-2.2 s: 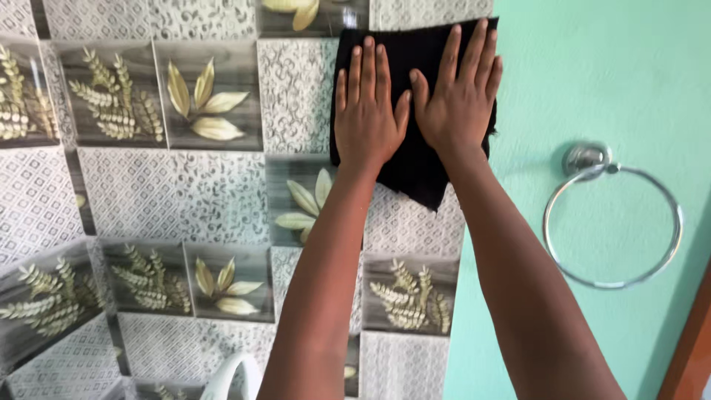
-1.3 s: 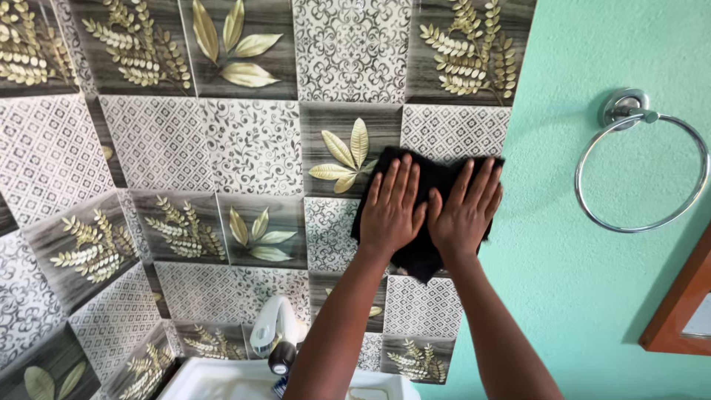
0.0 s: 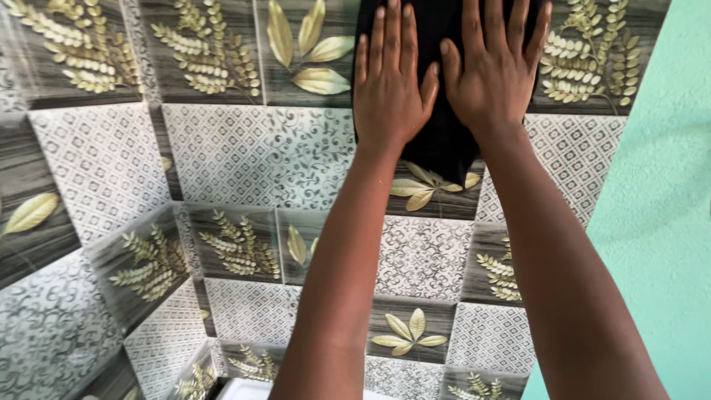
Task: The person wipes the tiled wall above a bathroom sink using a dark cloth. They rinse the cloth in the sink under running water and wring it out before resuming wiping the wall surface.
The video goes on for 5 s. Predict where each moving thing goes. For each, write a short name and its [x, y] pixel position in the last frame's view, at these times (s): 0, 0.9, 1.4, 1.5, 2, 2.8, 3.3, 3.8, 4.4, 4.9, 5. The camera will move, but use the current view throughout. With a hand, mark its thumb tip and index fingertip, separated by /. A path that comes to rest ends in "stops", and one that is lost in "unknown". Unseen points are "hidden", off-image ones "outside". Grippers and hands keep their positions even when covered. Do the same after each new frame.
black cloth: [442, 76] [428, 201] [429, 250] [430, 253] [515, 183] [487, 333] [466, 394] outside [437, 212] [411, 318] [412, 322]
left hand: [433, 63]/[406, 10] [421, 197]/[395, 159] [424, 246]/[400, 209] [424, 250]/[401, 213] [513, 181]/[498, 136] [480, 335]/[469, 306] [459, 399]/[462, 378] outside [432, 205]/[415, 175] [405, 313]/[382, 291] [405, 320]/[384, 298]
right hand: [448, 42]/outside [429, 181]/[451, 141] [432, 233]/[452, 199] [433, 237]/[453, 204] [523, 165]/[555, 122] [494, 321]/[519, 300] [468, 394]/[491, 377] outside [437, 207]/[462, 170] [412, 312]/[428, 286] [412, 319]/[429, 295]

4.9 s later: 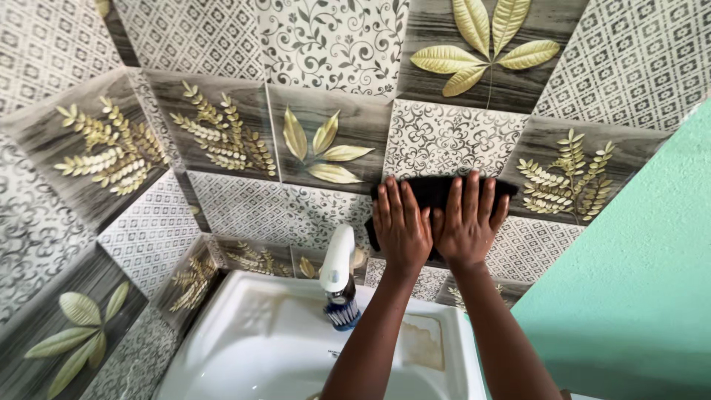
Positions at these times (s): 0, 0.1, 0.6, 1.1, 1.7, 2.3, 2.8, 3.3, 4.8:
black cloth: [435, 211] [435, 216] [414, 267] [490, 348] [558, 190] [481, 294] [509, 361] outside outside
left hand: [429, 205]/[404, 180] [427, 213]/[405, 189] [416, 280]/[400, 254] [466, 344]/[464, 316] [536, 197]/[557, 163] [471, 312]/[488, 294] [489, 347]/[500, 349] outside outside
right hand: [437, 204]/[460, 176] [436, 212]/[459, 186] [420, 265]/[418, 245] [490, 327]/[489, 320] [547, 204]/[571, 162] [478, 315]/[486, 294] [522, 349]/[499, 327] outside unknown

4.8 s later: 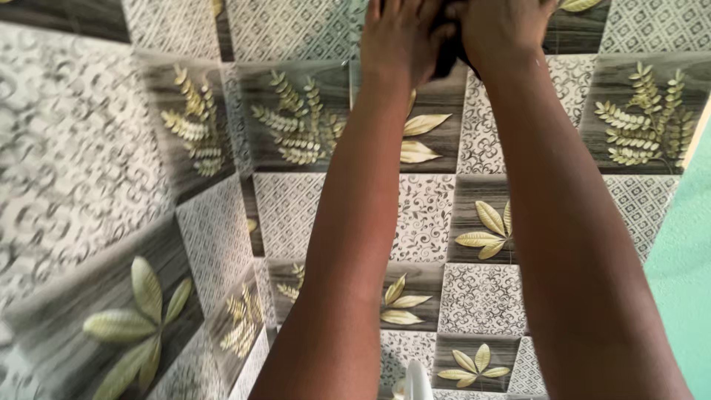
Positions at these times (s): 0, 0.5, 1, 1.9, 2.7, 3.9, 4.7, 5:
black cloth: [449, 33] outside outside outside [409, 85] [421, 118] [625, 143] [678, 173]
left hand: [448, 33]/outside outside [347, 22]/outside outside [398, 90]/[397, 44] [415, 121]/[402, 81] [618, 140]/[625, 97] [672, 172]/[682, 129]

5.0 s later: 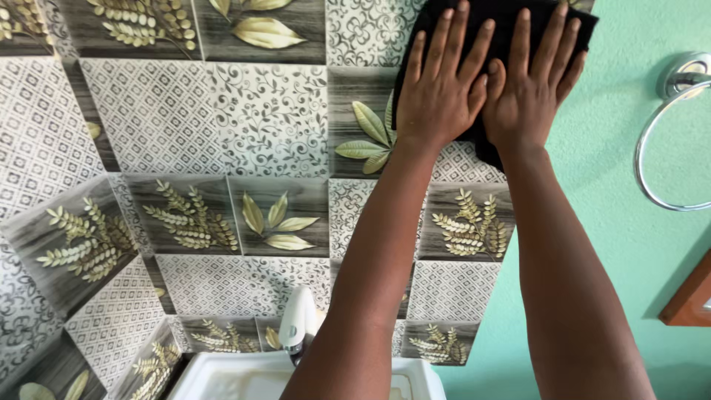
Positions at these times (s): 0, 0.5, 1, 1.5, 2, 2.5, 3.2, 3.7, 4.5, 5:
black cloth: [489, 76] [425, 102] [215, 82] [176, 148] [202, 207] [244, 312] [263, 119] [279, 187] [255, 277] [250, 317]
left hand: [482, 75]/[488, 26] [422, 110]/[429, 58] [213, 88]/[191, 37] [169, 154]/[147, 119] [194, 216]/[177, 190] [238, 319]/[228, 297] [261, 114]/[252, 83] [288, 205]/[298, 164] [263, 288]/[266, 264] [243, 304]/[246, 286]
right hand: [497, 58]/[527, 14] [432, 95]/[466, 62] [211, 68]/[226, 23] [174, 142]/[178, 107] [204, 205]/[208, 179] [247, 317]/[251, 295] [279, 117]/[315, 95] [282, 201]/[324, 180] [258, 290]/[284, 269] [266, 303]/[265, 292]

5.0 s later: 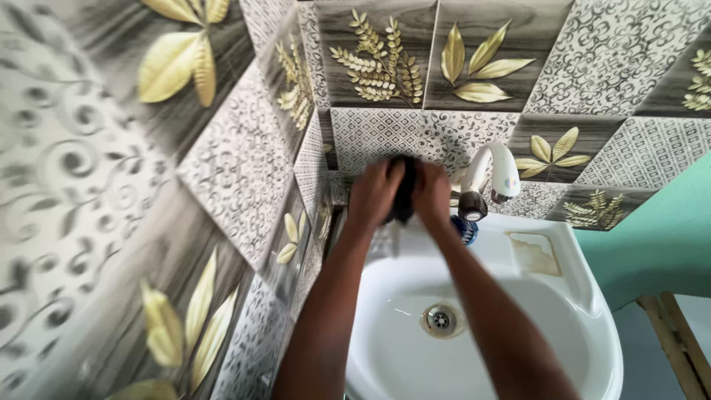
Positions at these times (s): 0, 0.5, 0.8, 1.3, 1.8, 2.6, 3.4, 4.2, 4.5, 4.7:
black cloth: [402, 189] [354, 86] [363, 159] [391, 231] [434, 107] [391, 209] [545, 231] [499, 196] [498, 229] [500, 251]
left hand: [394, 176]/[397, 159] [342, 100]/[325, 71] [353, 167]/[342, 148] [388, 230]/[386, 231] [411, 125]/[425, 89] [384, 223]/[393, 202] [521, 236]/[538, 211] [486, 208]/[480, 187] [492, 240]/[482, 221] [503, 257]/[497, 250]
right hand: [420, 176]/[418, 165] [356, 97]/[347, 58] [364, 165]/[356, 142] [411, 240]/[396, 222] [444, 136]/[455, 89] [392, 220]/[412, 201] [551, 232]/[561, 210] [493, 216]/[495, 191] [501, 255]/[499, 225] [513, 274]/[509, 249]

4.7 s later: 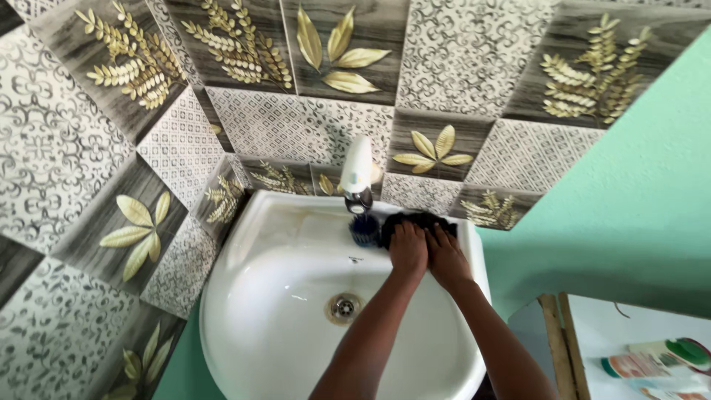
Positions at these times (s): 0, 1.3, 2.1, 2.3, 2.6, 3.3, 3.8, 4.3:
black cloth: [418, 229] [441, 229] [572, 111] [539, 144] [497, 205] [464, 171] [347, 142] [354, 139]
left hand: [419, 236]/[415, 228] [423, 233]/[426, 229] [539, 130]/[575, 100] [510, 157]/[547, 131] [480, 215]/[505, 201] [447, 179]/[459, 159] [349, 124]/[346, 120] [346, 122]/[350, 118]
right hand: [428, 252]/[427, 228] [459, 232]/[441, 219] [590, 132]/[598, 100] [548, 153]/[555, 127] [505, 222]/[508, 203] [480, 199]/[484, 160] [359, 135]/[358, 129] [367, 131]/[369, 120]

